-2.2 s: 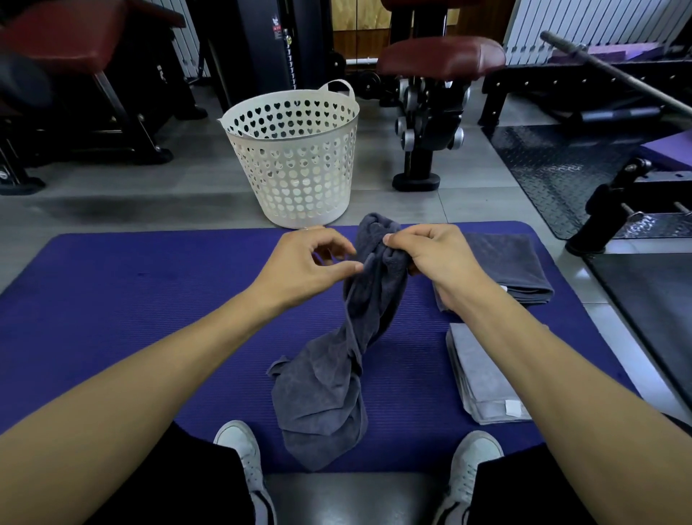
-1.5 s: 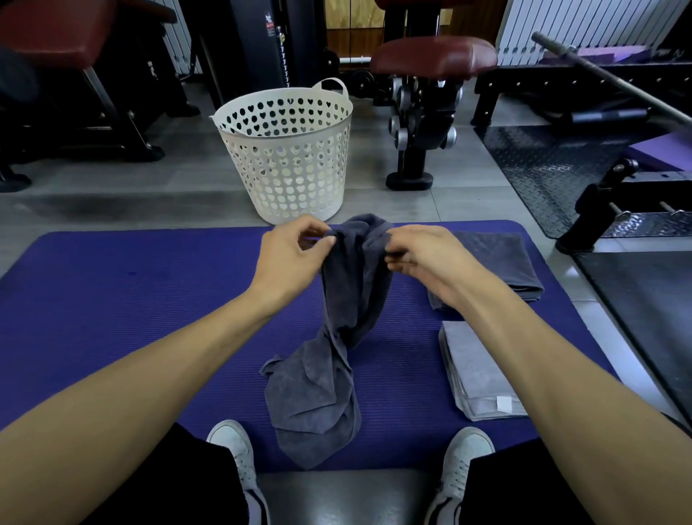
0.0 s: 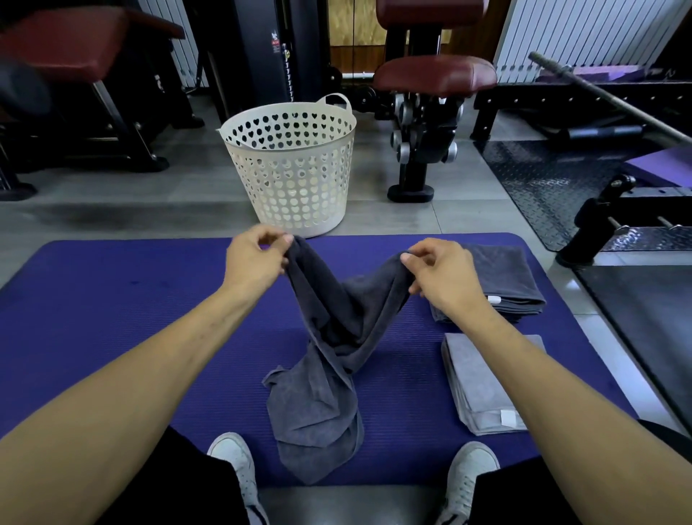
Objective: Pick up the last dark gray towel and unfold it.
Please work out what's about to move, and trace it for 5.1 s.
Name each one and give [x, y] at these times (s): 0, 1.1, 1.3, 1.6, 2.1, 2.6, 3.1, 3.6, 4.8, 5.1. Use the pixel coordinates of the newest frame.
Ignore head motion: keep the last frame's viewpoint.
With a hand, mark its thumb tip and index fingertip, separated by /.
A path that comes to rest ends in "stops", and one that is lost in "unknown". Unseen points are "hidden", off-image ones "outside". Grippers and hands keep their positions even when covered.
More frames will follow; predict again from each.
dark gray towel: [333, 352] [400, 124] outside outside outside outside [373, 182] [363, 412] [344, 423] [340, 421]

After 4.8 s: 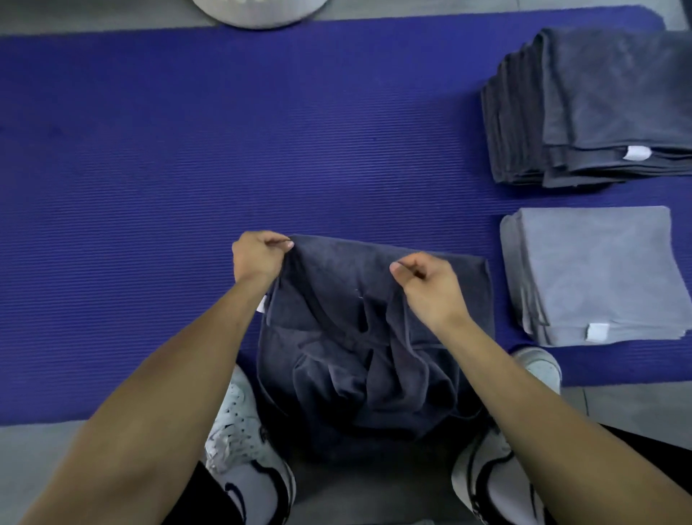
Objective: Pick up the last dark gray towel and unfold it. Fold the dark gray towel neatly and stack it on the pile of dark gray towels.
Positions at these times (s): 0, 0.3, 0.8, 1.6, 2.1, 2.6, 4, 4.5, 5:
dark gray towel: [368, 346] [362, 343] [364, 345] [412, 342] [413, 347] [400, 373] [390, 52] [357, 343] [365, 367]
left hand: [291, 244]/[289, 241] [284, 232]/[280, 229] [306, 242]/[302, 247] [399, 265]/[402, 270] [396, 270]/[398, 274] [343, 274]/[347, 283] outside [223, 340]/[234, 364] [312, 346]/[308, 362]
right hand: [394, 263]/[391, 271] [387, 268]/[386, 273] [396, 269]/[394, 271] [482, 262]/[482, 270] [489, 265]/[488, 267] [528, 274]/[517, 262] unknown

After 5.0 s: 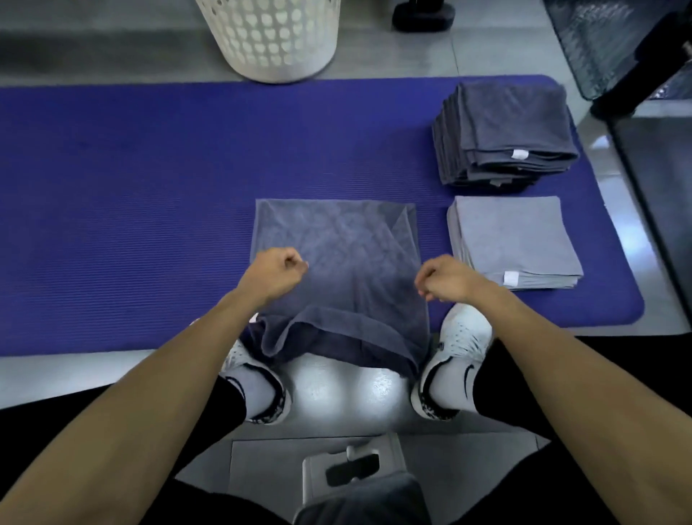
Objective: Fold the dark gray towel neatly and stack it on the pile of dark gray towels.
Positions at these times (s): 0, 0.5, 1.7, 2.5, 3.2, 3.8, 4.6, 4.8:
dark gray towel: [338, 281] [345, 275] [343, 267] [340, 268] [330, 272] [331, 270] [344, 272] [344, 270]
left hand: [303, 265]/[300, 276] [362, 245]/[364, 213] [361, 244]/[364, 212] [348, 238]/[354, 215] [255, 200]/[253, 197] [356, 296]/[362, 295] [369, 352]/[377, 349] [373, 351]/[379, 348]
right hand: [426, 287]/[418, 292] [420, 215]/[418, 220] [409, 198]/[413, 200] [397, 205]/[395, 203] [324, 217]/[324, 219] [425, 326]/[423, 328] [414, 367]/[415, 364] [410, 360]/[411, 370]

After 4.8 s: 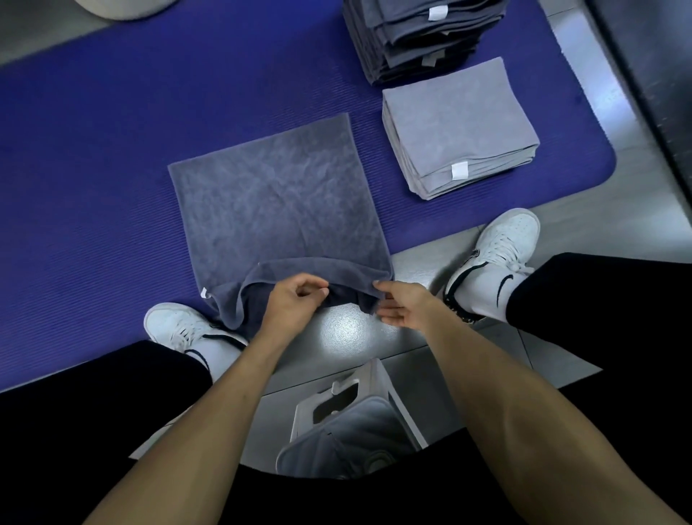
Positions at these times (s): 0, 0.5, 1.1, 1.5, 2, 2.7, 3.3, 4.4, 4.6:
dark gray towel: [281, 217] [276, 219] [273, 220] [273, 223] [272, 225] [264, 223] [261, 222] [265, 221] [266, 225]
left hand: [325, 292]/[328, 287] [362, 283]/[369, 274] [357, 275]/[357, 277] [361, 283]/[368, 276] [361, 288]/[365, 284] [244, 363]/[252, 354] [254, 336]/[259, 335] [238, 326]/[238, 325] [228, 321]/[229, 320]
right hand: [372, 288]/[376, 298] [373, 280]/[370, 271] [383, 284]/[372, 270] [379, 275]/[371, 268] [372, 288]/[371, 273] [303, 293]/[289, 302] [302, 295]/[286, 301] [308, 292]/[294, 289] [327, 297]/[328, 288]

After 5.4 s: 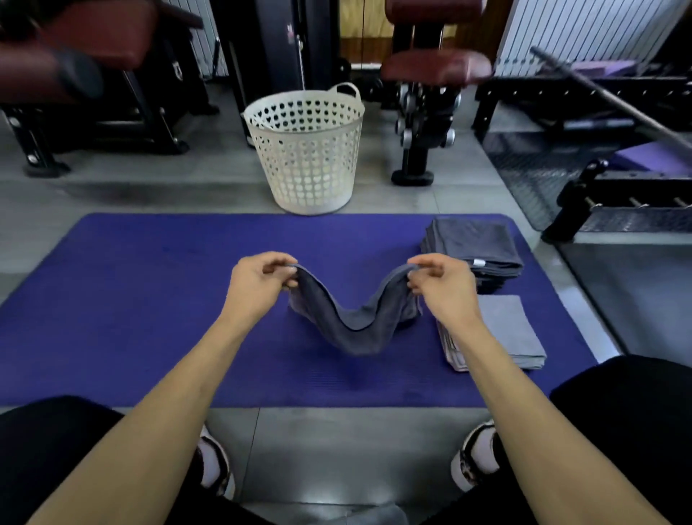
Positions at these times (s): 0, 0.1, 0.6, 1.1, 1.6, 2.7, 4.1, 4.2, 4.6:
dark gray towel: [355, 323] [354, 308] [352, 291] [344, 239] [348, 352] [362, 347] [381, 348] [369, 339] [375, 271]
left hand: [287, 268]/[296, 265] [272, 241]/[279, 237] [290, 192]/[294, 196] [272, 228]/[276, 229] [289, 328]/[288, 331] [390, 313]/[391, 312] [401, 297]/[399, 299] [388, 287]/[387, 289] [340, 224]/[343, 225]
right hand: [414, 278]/[407, 264] [426, 236]/[421, 227] [420, 204]/[417, 206] [414, 231]/[413, 234] [412, 335]/[415, 339] [408, 366]/[406, 364] [430, 378]/[430, 383] [432, 362]/[431, 367] [433, 239]/[435, 244]

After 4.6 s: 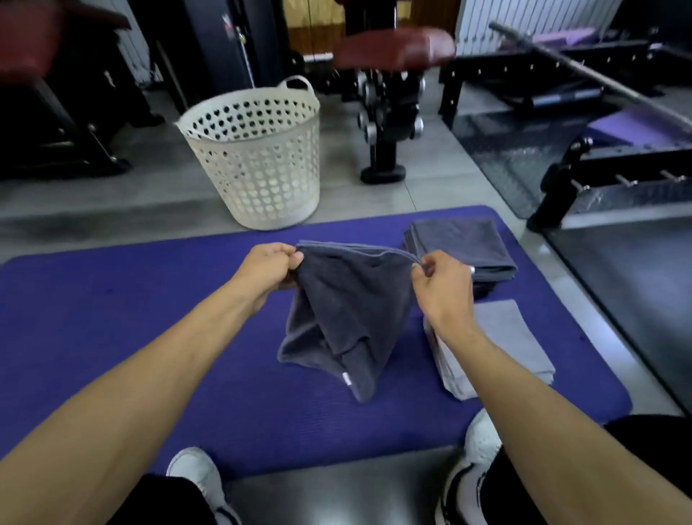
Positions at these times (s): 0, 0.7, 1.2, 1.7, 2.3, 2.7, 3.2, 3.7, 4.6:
dark gray towel: [348, 312] [335, 332] [345, 301] [353, 382] [339, 288] [354, 455] [346, 378] [327, 249] [343, 385]
left hand: [298, 257]/[301, 258] [264, 247]/[269, 251] [268, 273]/[272, 282] [268, 288]/[276, 294] [277, 299]/[277, 302] [291, 411]/[290, 418] [284, 327]/[285, 329] [264, 258]/[267, 256] [300, 353]/[299, 356]
right hand: [415, 264]/[418, 269] [405, 244]/[409, 249] [410, 258]/[418, 270] [405, 269]/[417, 286] [404, 283]/[407, 290] [413, 405]/[417, 418] [394, 312]/[394, 320] [390, 243]/[390, 248] [381, 345]/[386, 351]

